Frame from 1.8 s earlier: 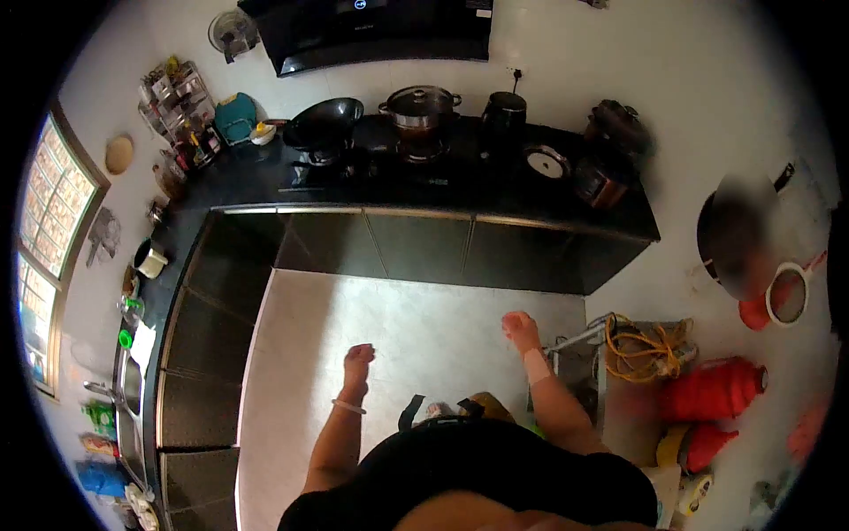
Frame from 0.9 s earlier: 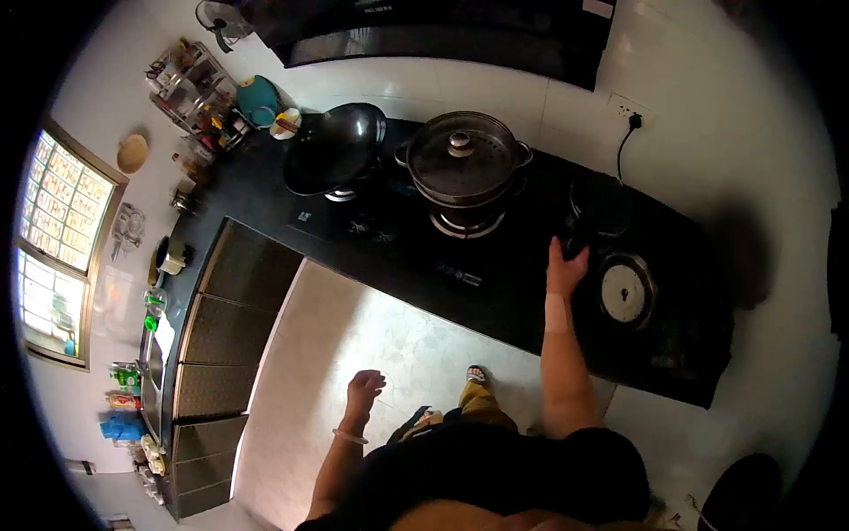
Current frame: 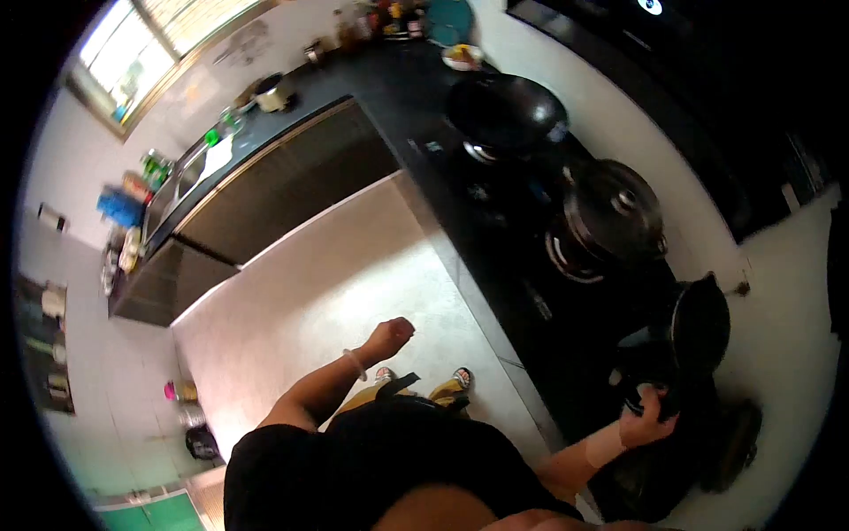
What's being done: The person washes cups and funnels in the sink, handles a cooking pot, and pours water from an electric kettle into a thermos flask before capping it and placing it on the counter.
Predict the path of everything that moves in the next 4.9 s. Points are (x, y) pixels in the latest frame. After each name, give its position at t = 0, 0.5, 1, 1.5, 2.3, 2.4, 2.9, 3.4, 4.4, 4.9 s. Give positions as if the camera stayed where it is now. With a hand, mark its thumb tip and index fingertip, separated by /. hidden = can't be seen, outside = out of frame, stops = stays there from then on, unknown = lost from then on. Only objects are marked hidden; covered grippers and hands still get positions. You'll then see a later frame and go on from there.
black electric kettle: (677, 339) (463, 184) (248, 148) (211, 136) (220, 140) (212, 141) stops
blue thermos flask: (122, 208) (122, 208) (122, 208) (122, 208) (122, 208) (122, 208) (122, 208) (122, 208) (102, 208) (113, 205)
blue thermos cap: (105, 200) (105, 200) (105, 200) (105, 200) (105, 200) (105, 200) (105, 200) (105, 200) (88, 201) (92, 201)
left hand: (410, 333)/(410, 331) (280, 326)/(282, 325) (204, 323)/(207, 323) (182, 276)/(184, 277) (174, 296)/(176, 298) (164, 290)/(166, 291) (142, 295)/(144, 295) (132, 302)/(134, 301) (83, 238)/(82, 238) (86, 205)/(86, 202)
right hand: (654, 388)/(658, 387) (439, 270)/(442, 264) (231, 162)/(236, 159) (205, 136)/(206, 135) (208, 139)/(213, 128) (200, 144)/(203, 135) (145, 193)/(145, 192) (117, 205)/(117, 198) (96, 198)/(96, 197) (107, 197)/(108, 194)

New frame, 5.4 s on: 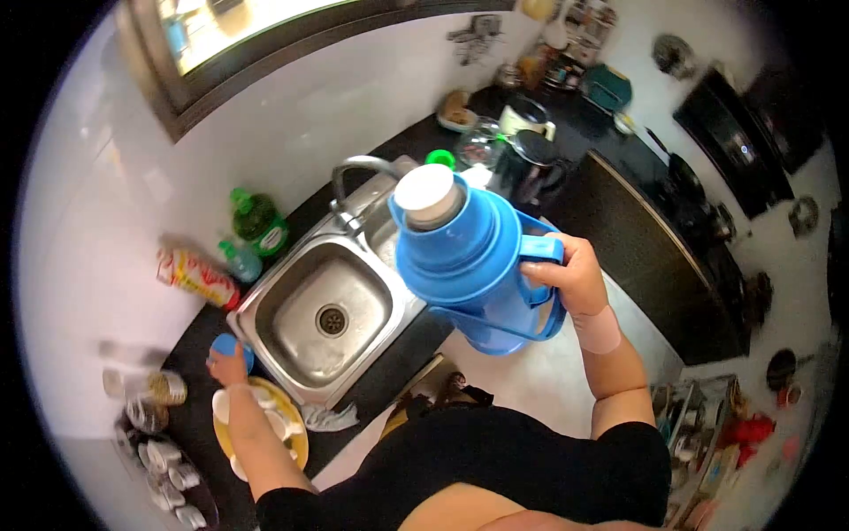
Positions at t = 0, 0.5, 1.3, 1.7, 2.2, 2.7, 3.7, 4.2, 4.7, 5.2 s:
blue thermos flask: (478, 272) (624, 269) (663, 244) (676, 235) (659, 191) (614, 138) (583, 106) (579, 105) (582, 101) (598, 101)
white thermos stopper: (427, 194) (615, 200) (662, 190) (680, 186) (640, 146) (606, 164) (590, 152) (585, 158) (561, 145) (566, 126)
left hand: (238, 345)/(208, 348) (247, 291)/(226, 297) (665, 200)/(662, 182) (684, 194)/(681, 179) (637, 136)/(636, 143) (600, 156)/(598, 159) (584, 142)/(580, 148) (577, 149)/(575, 153) (556, 135)/(542, 137) (559, 110)/(555, 114)
right hand: (527, 270)/(530, 263) (656, 262)/(651, 263) (681, 236)/(680, 237) (693, 232)/(693, 235) (675, 186)/(674, 188) (622, 124)/(622, 126) (572, 91)/(572, 90) (568, 89)/(571, 89) (584, 83)/(588, 86) (607, 85)/(607, 87)

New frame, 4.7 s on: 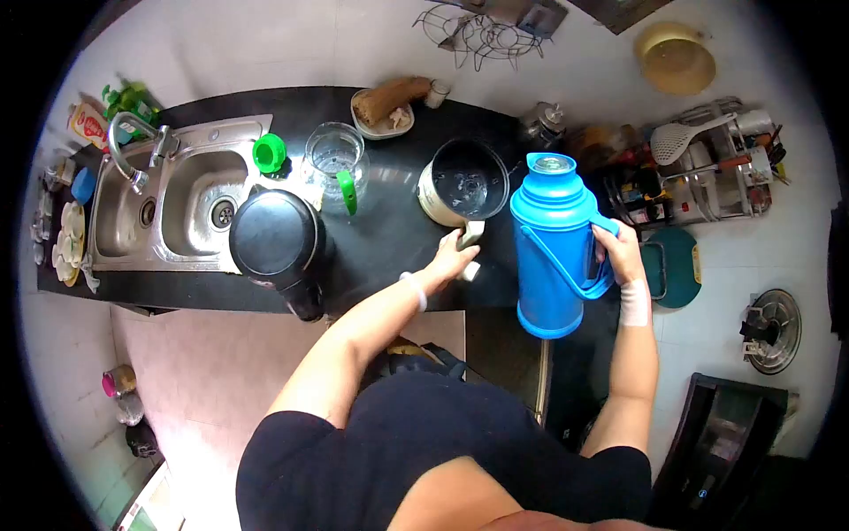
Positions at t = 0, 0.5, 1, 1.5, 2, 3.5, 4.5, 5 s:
blue thermos flask: (554, 248) (582, 277) (575, 283) (550, 272) (538, 273) (557, 279) (573, 285) (566, 276)
white thermos stopper: (468, 269) (475, 254) (249, 159) (151, 338) (188, 331) (123, 364) (452, 287) (438, 288)
cream cooking pot with handle: (463, 183) (462, 177) (287, 27) (158, 247) (164, 241) (83, 206) (471, 212) (470, 211)
left hand: (474, 249)/(460, 233) (489, 221)/(487, 222) (275, 101)/(273, 116) (146, 291)/(159, 287) (172, 297)/(177, 292) (85, 320)/(102, 302) (464, 261)/(452, 251) (449, 262)/(430, 252)
right hand: (594, 227)/(597, 238) (633, 271)/(630, 275) (627, 277)/(624, 284) (610, 265)/(605, 267) (602, 262)/(596, 264) (601, 270)/(602, 277) (589, 259)/(591, 260) (569, 247)/(582, 245)

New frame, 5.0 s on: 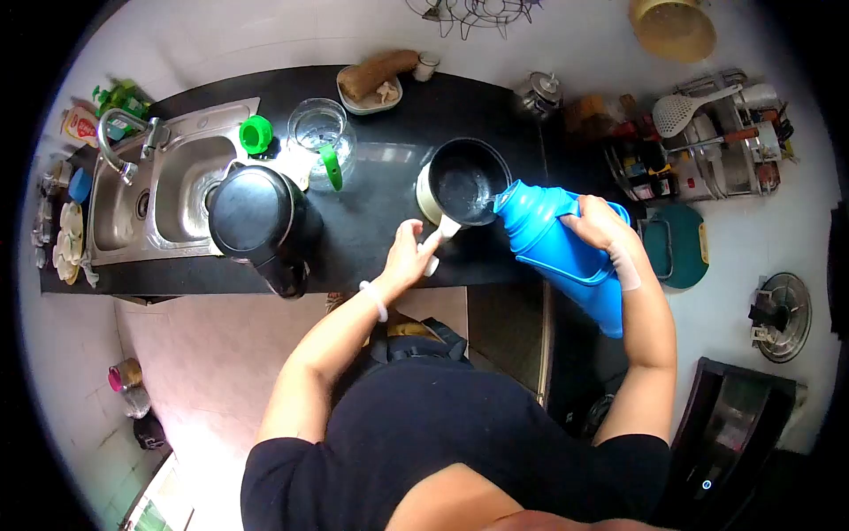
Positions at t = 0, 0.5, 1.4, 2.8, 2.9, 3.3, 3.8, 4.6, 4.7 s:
blue thermos flask: (564, 250) (567, 239) (603, 212) (575, 205) (534, 157) (157, 19) hidden (99, 176) (105, 175)
white thermos stopper: (428, 264) (378, 305) (374, 315) (279, 391) (254, 406) (209, 421) (143, 374) (91, 336) (92, 334)
left hand: (438, 236)/(419, 226) (374, 273)/(374, 271) (373, 290)/(372, 290) (270, 378)/(270, 372) (244, 393)/(245, 388) (195, 410)/(199, 408) (132, 367)/(136, 366) (86, 326)/(89, 328) (86, 324)/(90, 326)
right hand: (566, 218)/(580, 216) (559, 209)/(573, 201) (549, 181)/(559, 176) (622, 77)/(641, 102) outside (50, 163)/(61, 138) unknown

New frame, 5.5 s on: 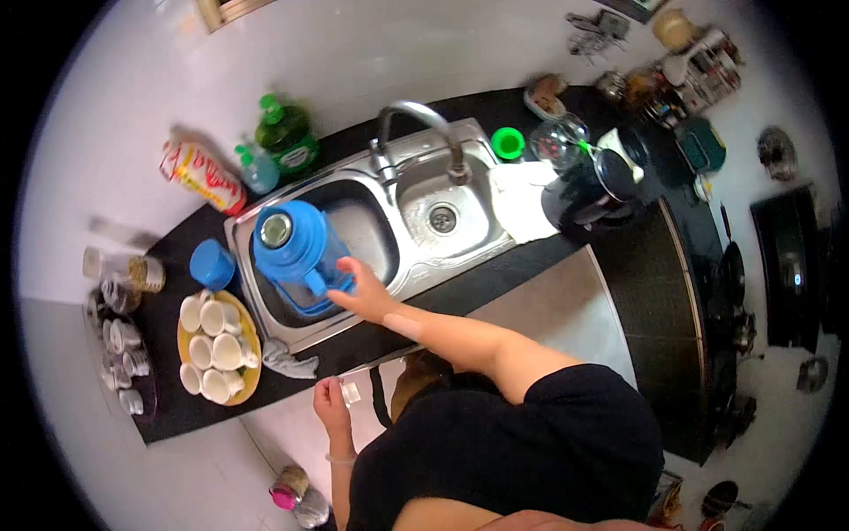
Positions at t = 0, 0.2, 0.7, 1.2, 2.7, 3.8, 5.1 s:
black electric kettle: (592, 191) (592, 191) (596, 188) (597, 177) (346, 237) (335, 236) (330, 237)
white thermos stopper: (349, 393) (373, 376) (483, 310) (497, 310) (327, 388) (320, 380) (321, 380)
left hand: (334, 380)/(338, 381) (359, 360)/(362, 362) (475, 293)/(471, 296) (492, 292)/(484, 296) (307, 378)/(316, 377) (297, 370)/(308, 369) (300, 370)/(306, 369)
right hand: (336, 292)/(344, 261) (497, 237)/(502, 225) (613, 215)/(619, 208) (624, 203)/(627, 193) (426, 220)/(428, 206) (385, 198)/(383, 186) (363, 191)/(357, 173)

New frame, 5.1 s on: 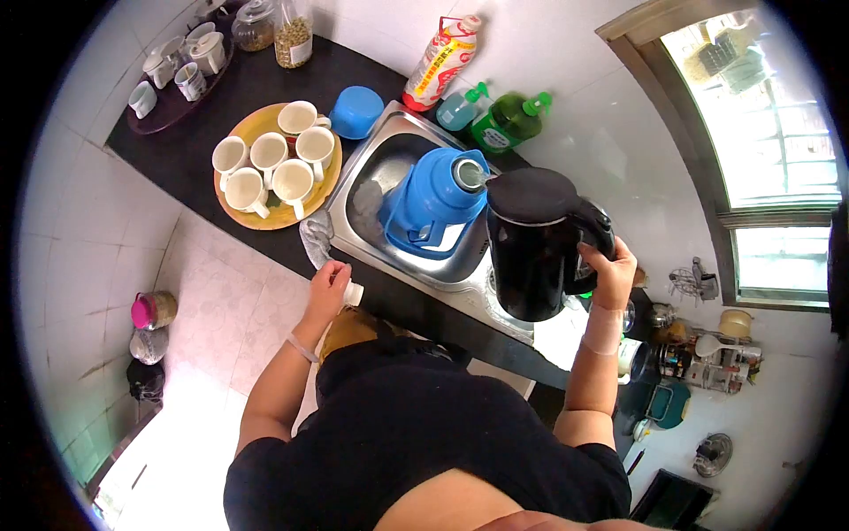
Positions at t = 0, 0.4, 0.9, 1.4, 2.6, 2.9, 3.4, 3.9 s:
black electric kettle: (533, 240) (533, 239) (532, 237) (531, 234) (530, 229) (531, 228) (531, 224) (535, 221)
right hand: (584, 248)/(589, 236) (584, 243)/(590, 233) (584, 236)/(589, 230) (584, 231)/(590, 228) (578, 217)/(587, 218) (579, 214)/(585, 207) (578, 209)/(585, 203) (578, 202)/(585, 196)

